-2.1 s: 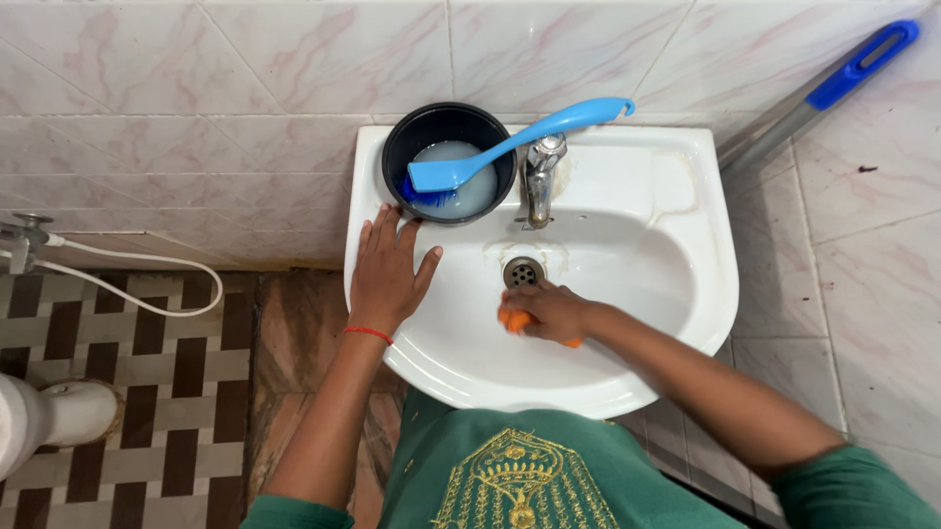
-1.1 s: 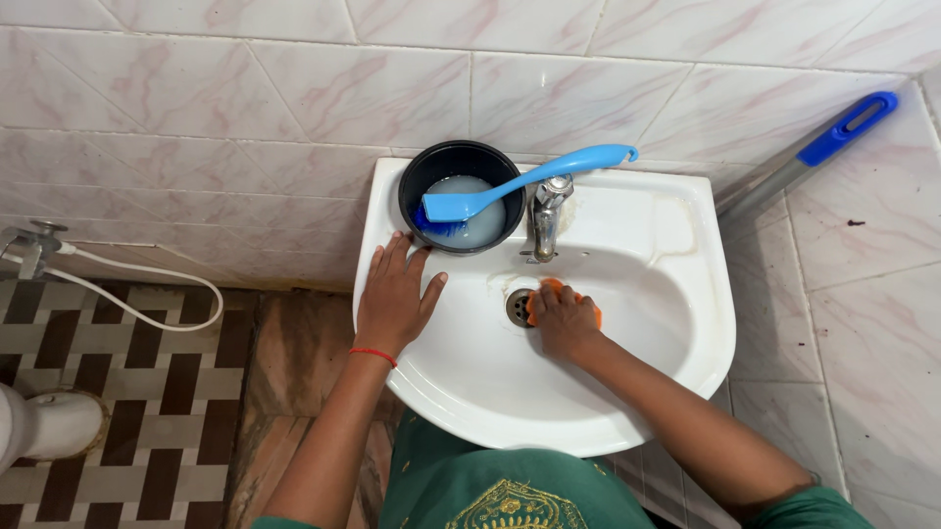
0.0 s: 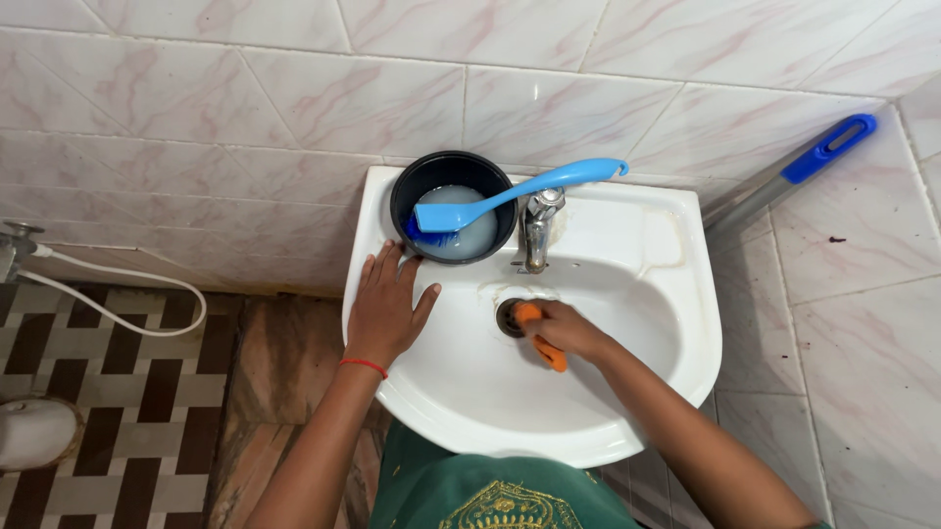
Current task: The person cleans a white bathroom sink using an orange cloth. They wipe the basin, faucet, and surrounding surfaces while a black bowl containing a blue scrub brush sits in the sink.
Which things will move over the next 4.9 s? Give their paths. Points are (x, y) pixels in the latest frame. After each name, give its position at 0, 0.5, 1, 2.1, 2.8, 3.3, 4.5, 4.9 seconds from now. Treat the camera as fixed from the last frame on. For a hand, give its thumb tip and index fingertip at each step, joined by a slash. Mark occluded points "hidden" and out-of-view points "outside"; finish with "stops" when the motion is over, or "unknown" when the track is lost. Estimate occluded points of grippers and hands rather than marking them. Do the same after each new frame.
orange cloth: (540, 335) (509, 326) (513, 337) (535, 346) (525, 347) (536, 340) (513, 322) (516, 333)
left hand: (437, 285)/(418, 255) (437, 285)/(417, 257) (436, 284)/(417, 257) (432, 299)/(426, 274) (515, 322)/(517, 317) (470, 332)/(462, 316) (477, 309)/(462, 307) (481, 310)/(464, 308)
right hand: (532, 333)/(533, 321) (517, 346)/(498, 323) (515, 345)/(510, 315) (545, 357)/(549, 337) (540, 345)/(532, 317) (558, 371)/(539, 345) (521, 340)/(510, 311) (525, 349)/(502, 330)

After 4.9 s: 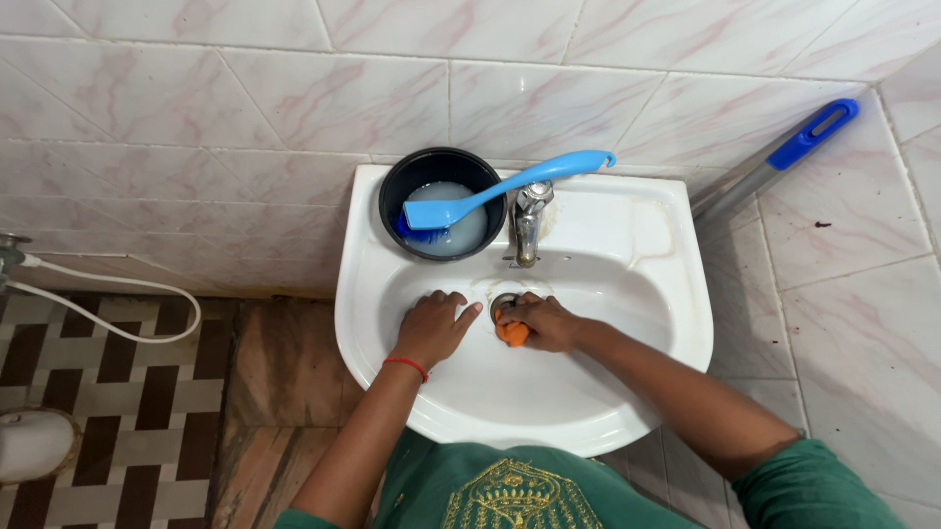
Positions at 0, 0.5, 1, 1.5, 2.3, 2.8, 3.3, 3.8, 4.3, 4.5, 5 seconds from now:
orange cloth: (513, 328) (528, 309) (554, 313) (506, 326) (568, 319) (562, 274) (541, 253) (564, 259) (601, 258) (614, 259) (629, 342)
left hand: (477, 306)/(461, 304) (476, 307)/(460, 307) (480, 309)/(463, 305) (475, 303)/(461, 292) (476, 301)/(457, 289) (470, 293)/(445, 269) (472, 296)/(448, 276) (471, 297)/(448, 277) (477, 297)/(454, 277) stops
right hand: (522, 344)/(500, 325) (530, 328)/(511, 312) (554, 325)/(551, 290) (515, 345)/(494, 314) (560, 345)/(554, 318) (575, 299)/(549, 271) (548, 288)/(543, 243) (555, 275)/(561, 235) (584, 276)/(593, 239) (593, 265)/(608, 231) (622, 364)/(648, 346)

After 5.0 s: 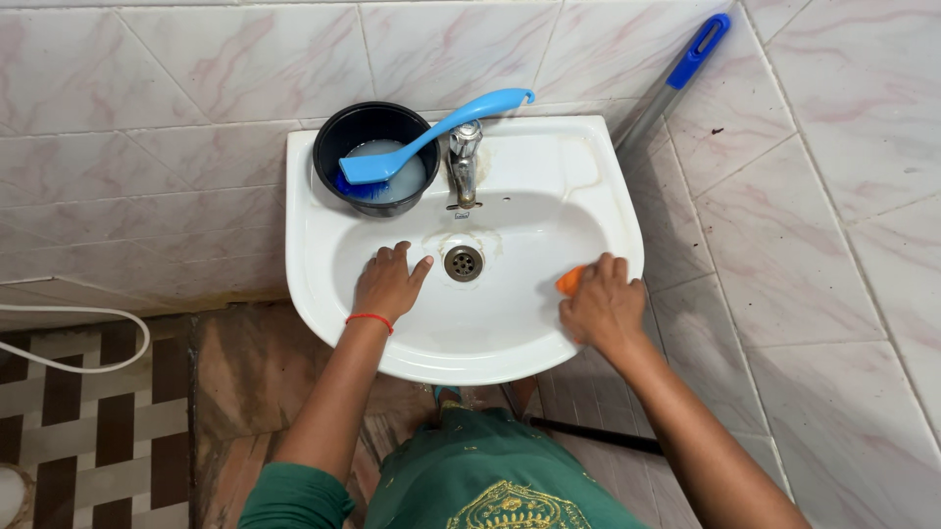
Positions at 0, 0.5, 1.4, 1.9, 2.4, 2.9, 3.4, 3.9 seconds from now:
orange cloth: (576, 282) (458, 332) (388, 324) (417, 338) (465, 350) (439, 350) (416, 352) (401, 340)
left hand: (428, 258)/(404, 244) (404, 252)/(393, 238) (379, 241)/(390, 241) (383, 244)/(391, 243) (376, 242)/(386, 243) (365, 243)/(374, 248) (359, 245)/(370, 245) (380, 262)/(371, 245)
right hand: (573, 303)/(595, 283) (439, 340)/(447, 325) (377, 336)/(375, 315) (394, 322)/(386, 322) (477, 374)/(451, 363) (429, 373)/(418, 353) (399, 360)/(386, 343) (392, 359)/(388, 340)

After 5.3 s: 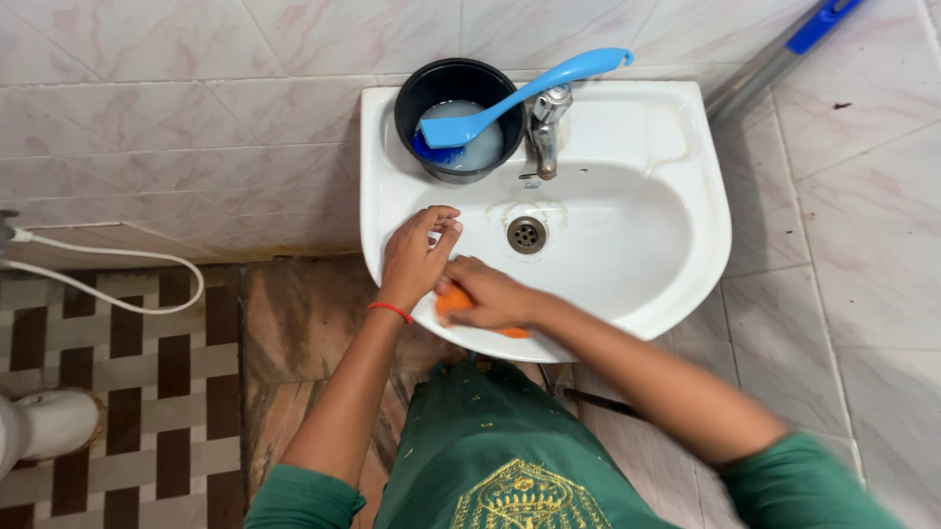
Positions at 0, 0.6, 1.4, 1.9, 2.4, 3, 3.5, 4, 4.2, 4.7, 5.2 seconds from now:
orange cloth: (462, 306) (471, 310) (474, 329) (515, 317) (561, 267) (539, 264) (570, 225) (548, 254) (517, 272) (561, 226) (582, 268)
left hand: (458, 226)/(456, 216) (458, 222)/(456, 214) (460, 235)/(451, 226) (458, 240)/(450, 232) (460, 243)/(452, 235) (464, 242)/(455, 234) (461, 244)/(452, 235) (472, 255)/(463, 245) (472, 257)/(463, 246) (469, 258)/(461, 246) (469, 264)/(460, 252)
right hand: (444, 322)/(439, 285) (458, 324)/(449, 291) (461, 350)/(448, 319) (486, 326)/(485, 308) (531, 286)/(543, 244) (521, 285)/(513, 246) (547, 255)/(532, 255) (536, 240)/(539, 242) (512, 262)/(519, 246) (539, 257)/(535, 253) (573, 264)/(567, 241)

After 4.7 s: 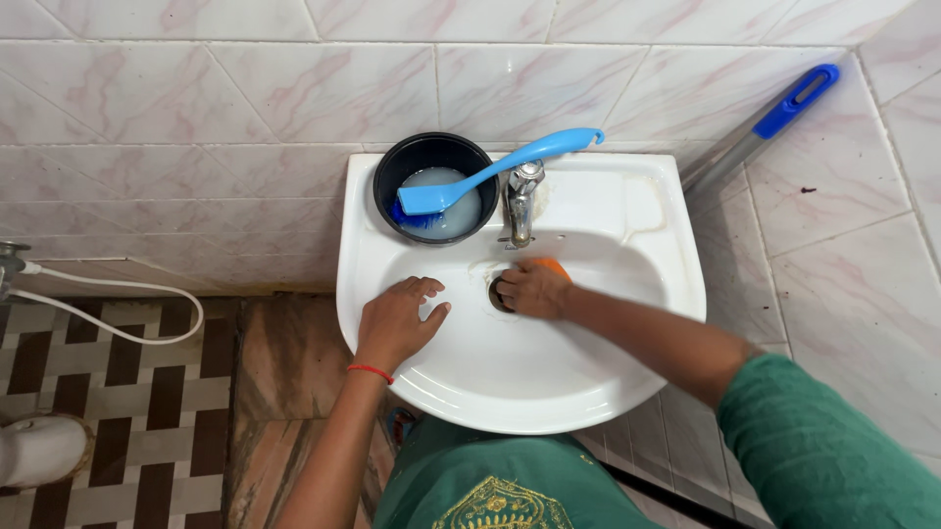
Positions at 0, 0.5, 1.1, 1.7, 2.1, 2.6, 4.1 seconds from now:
orange cloth: (543, 273) (561, 315) (554, 201) (564, 186) (633, 189) (649, 208) (637, 221)
left hand: (446, 306)/(440, 294) (445, 312)/(439, 299) (511, 286)/(508, 243) (503, 271)/(506, 224) stops
right hand: (520, 302)/(517, 298) (551, 311)/(547, 289) (548, 223)/(556, 188) (553, 196)/(561, 179) (618, 198)/(628, 178) (633, 218)/(646, 201) (625, 237)/(632, 219)

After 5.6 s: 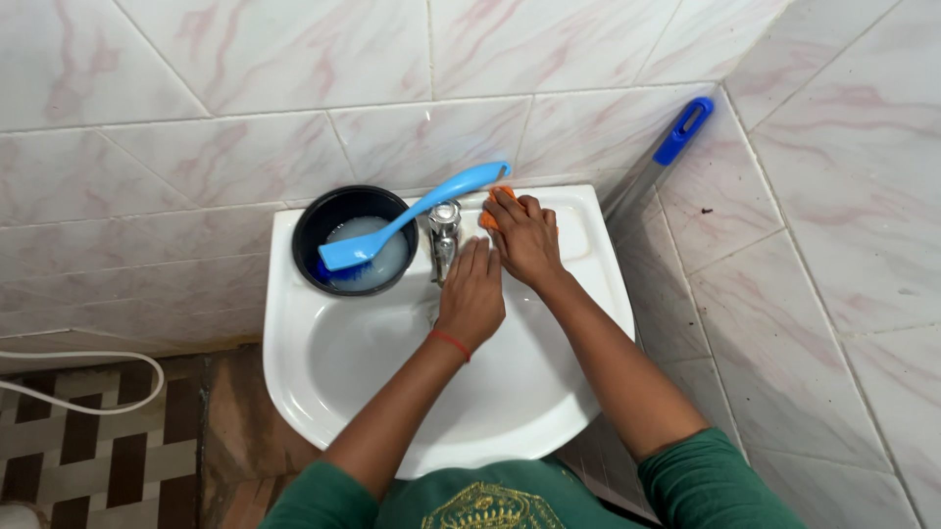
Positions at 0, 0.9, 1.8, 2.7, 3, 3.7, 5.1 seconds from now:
orange cloth: (498, 209) (574, 201) (582, 263) (578, 311) (563, 252) (564, 250) (499, 364)
left hand: (491, 284)/(492, 249) (487, 273)/(487, 233) (489, 286)/(504, 234) (490, 293)/(503, 239) (491, 290)/(506, 236) (490, 294)/(508, 247) (369, 346)/(367, 325)
right hand: (490, 231)/(488, 204) (567, 224)/(573, 190) (567, 277)/(592, 249) (562, 318)/(584, 287) (553, 259)/(565, 231) (554, 263)/(568, 234) (504, 383)/(496, 354)

